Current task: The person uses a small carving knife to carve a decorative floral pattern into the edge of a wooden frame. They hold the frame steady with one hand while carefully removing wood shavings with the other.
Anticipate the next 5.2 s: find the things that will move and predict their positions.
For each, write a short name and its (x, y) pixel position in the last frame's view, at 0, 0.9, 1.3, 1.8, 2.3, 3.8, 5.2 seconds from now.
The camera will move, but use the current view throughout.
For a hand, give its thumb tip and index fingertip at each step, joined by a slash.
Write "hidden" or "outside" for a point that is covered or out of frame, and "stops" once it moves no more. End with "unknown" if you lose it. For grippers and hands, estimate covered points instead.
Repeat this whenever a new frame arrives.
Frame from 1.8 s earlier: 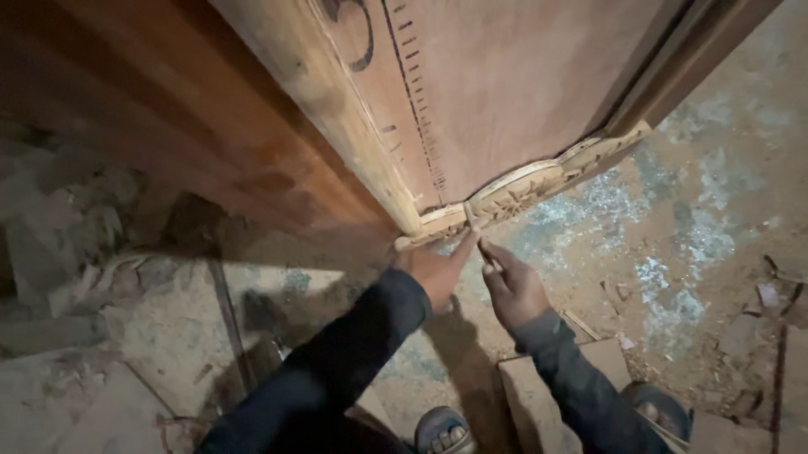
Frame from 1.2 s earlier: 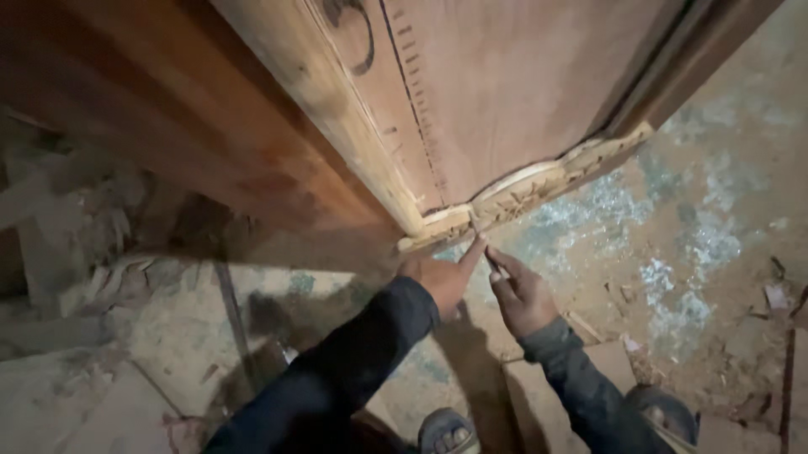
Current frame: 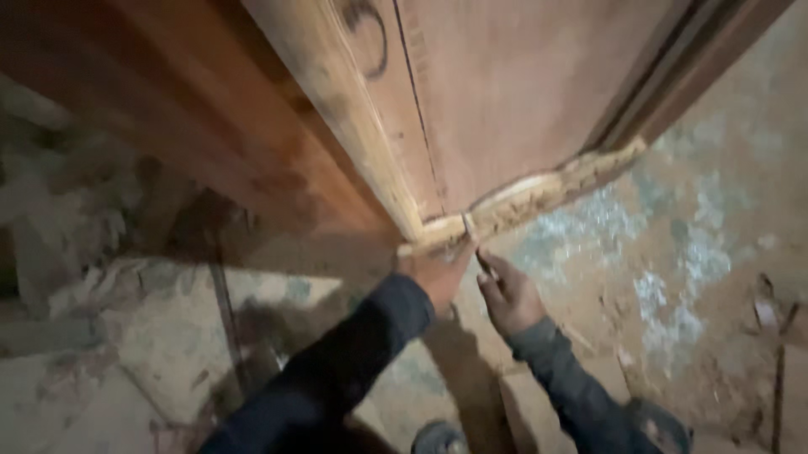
small carving knife: (478, 250) (477, 249) (476, 251) (473, 262) (474, 255) (466, 262) (461, 256)
left hand: (446, 277)/(478, 232) (446, 300)/(473, 236) (447, 282)/(474, 228) (440, 295)/(466, 246) (443, 303)/(469, 241) (439, 316)/(456, 251) (432, 337)/(451, 252)

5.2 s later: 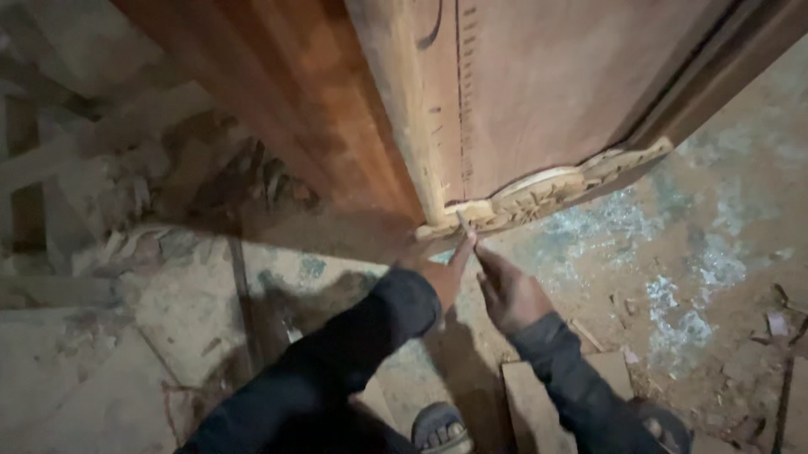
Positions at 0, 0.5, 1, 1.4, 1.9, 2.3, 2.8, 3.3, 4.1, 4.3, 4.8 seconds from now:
left hand: (440, 321)/(465, 240) (441, 297)/(459, 225) (434, 326)/(459, 244) (445, 277)/(465, 220) (436, 325)/(452, 242) (443, 309)/(450, 245) (441, 305)/(467, 225) (435, 320)/(458, 245) (438, 305)/(471, 230) (440, 306)/(469, 240) (438, 311)/(476, 232)

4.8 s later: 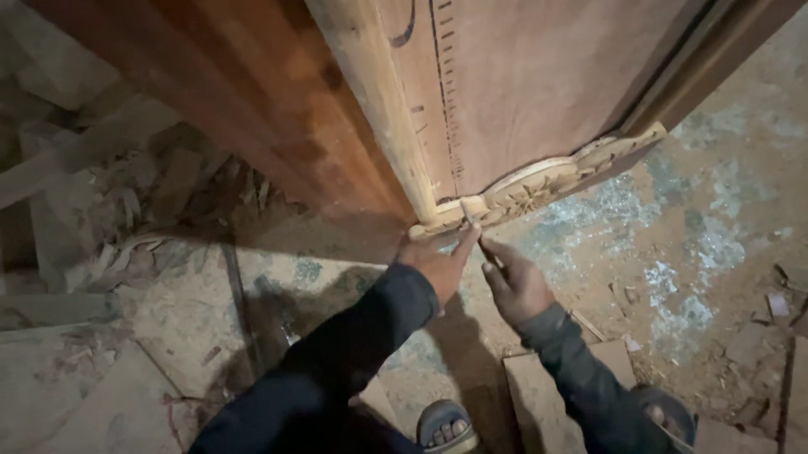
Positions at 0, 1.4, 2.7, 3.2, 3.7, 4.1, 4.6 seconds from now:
small carving knife: (480, 237) (488, 233) (500, 234) (502, 229) (502, 237) (499, 230) (499, 231)
left hand: (438, 307)/(472, 227) (449, 290)/(483, 218) (458, 290)/(492, 223) (463, 268)/(492, 220) (464, 269)/(492, 224) (464, 268)/(495, 218) (465, 262)/(492, 220)
right hand: (487, 268)/(486, 243) (496, 259)/(496, 237) (505, 262)/(507, 239) stops

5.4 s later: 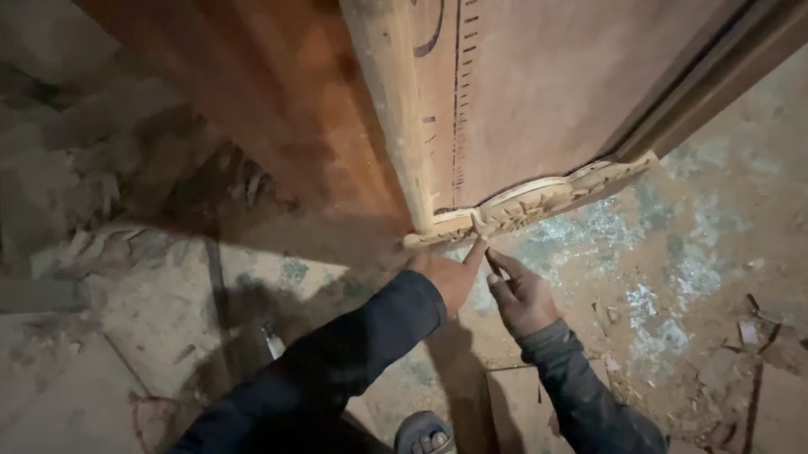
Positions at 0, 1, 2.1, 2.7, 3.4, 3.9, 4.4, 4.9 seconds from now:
small carving knife: (486, 250) (488, 249) (481, 249) (479, 255) (489, 252) (490, 246) (504, 244) (516, 243)
left hand: (448, 298)/(478, 237) (449, 305)/(479, 237) (447, 300)/(477, 238) (449, 284)/(473, 235) (448, 299)/(480, 239) (450, 307)/(490, 230) (468, 283)/(494, 230) (504, 331)/(506, 243)
right hand: (490, 274)/(491, 249) (496, 273)/(496, 249) (489, 278)/(490, 255) (487, 278)/(487, 254) (493, 278)/(495, 253) (497, 272)/(497, 248) (520, 277)/(514, 247) (529, 285)/(525, 255)

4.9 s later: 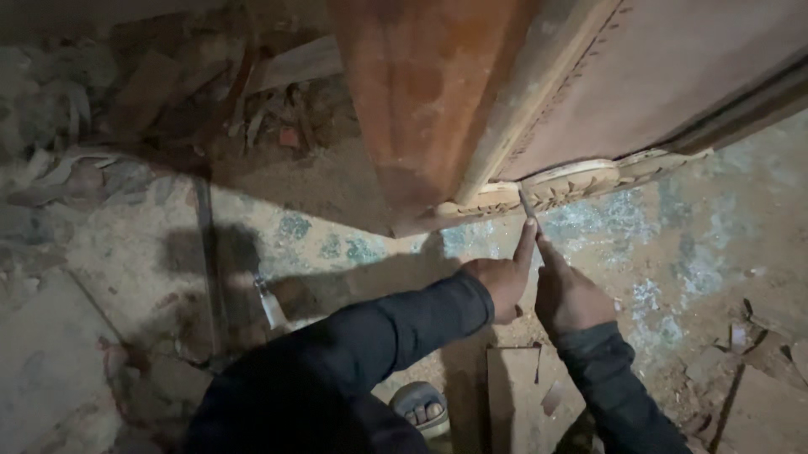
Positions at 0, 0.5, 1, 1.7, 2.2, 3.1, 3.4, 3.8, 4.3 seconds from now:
small carving knife: (534, 223) (529, 218) (531, 221) (534, 220) (521, 220) (523, 233) (523, 230) (518, 215) (515, 227)
left hand: (509, 310)/(522, 221) (514, 307)/(519, 214) (519, 307)/(518, 216) (516, 300)/(522, 208) (516, 278)/(515, 201) (495, 302)/(514, 218) (498, 301)/(514, 216) (493, 287)/(512, 203) (490, 301)/(505, 212)
right hand: (542, 267)/(542, 236) (538, 267)/(537, 237) (534, 268)/(536, 236) (536, 256)/(543, 229) (530, 266)/(527, 235) (527, 267)/(526, 242) (533, 269)/(527, 242) (524, 254)/(523, 235) (519, 256)/(525, 233)

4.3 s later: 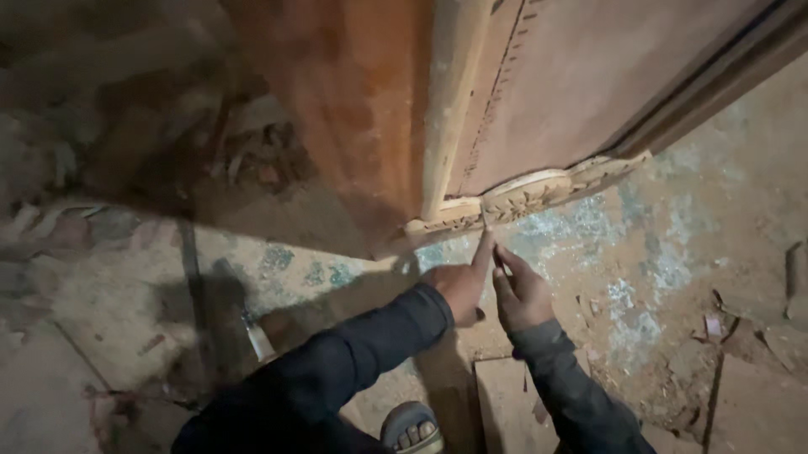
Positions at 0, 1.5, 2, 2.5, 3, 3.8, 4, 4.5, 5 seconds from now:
small carving knife: (491, 241) (494, 239) (513, 232) (505, 234) (504, 227) (508, 235) (504, 225) (505, 227) (514, 240)
left hand: (475, 315)/(480, 228) (488, 320)/(482, 224) (509, 314)/(500, 225) (505, 319)/(493, 229) (504, 312)/(495, 221) (517, 317)/(497, 226) (510, 316)/(496, 221) (513, 315)/(496, 218) (504, 308)/(500, 221)
right hand: (498, 268)/(502, 246) (502, 273)/(501, 248) (523, 275)/(523, 247) (517, 271)/(513, 242) (517, 269)/(514, 241) (520, 276)/(515, 245) (516, 273)/(511, 243) (515, 274)/(513, 247) (520, 278)/(525, 239)

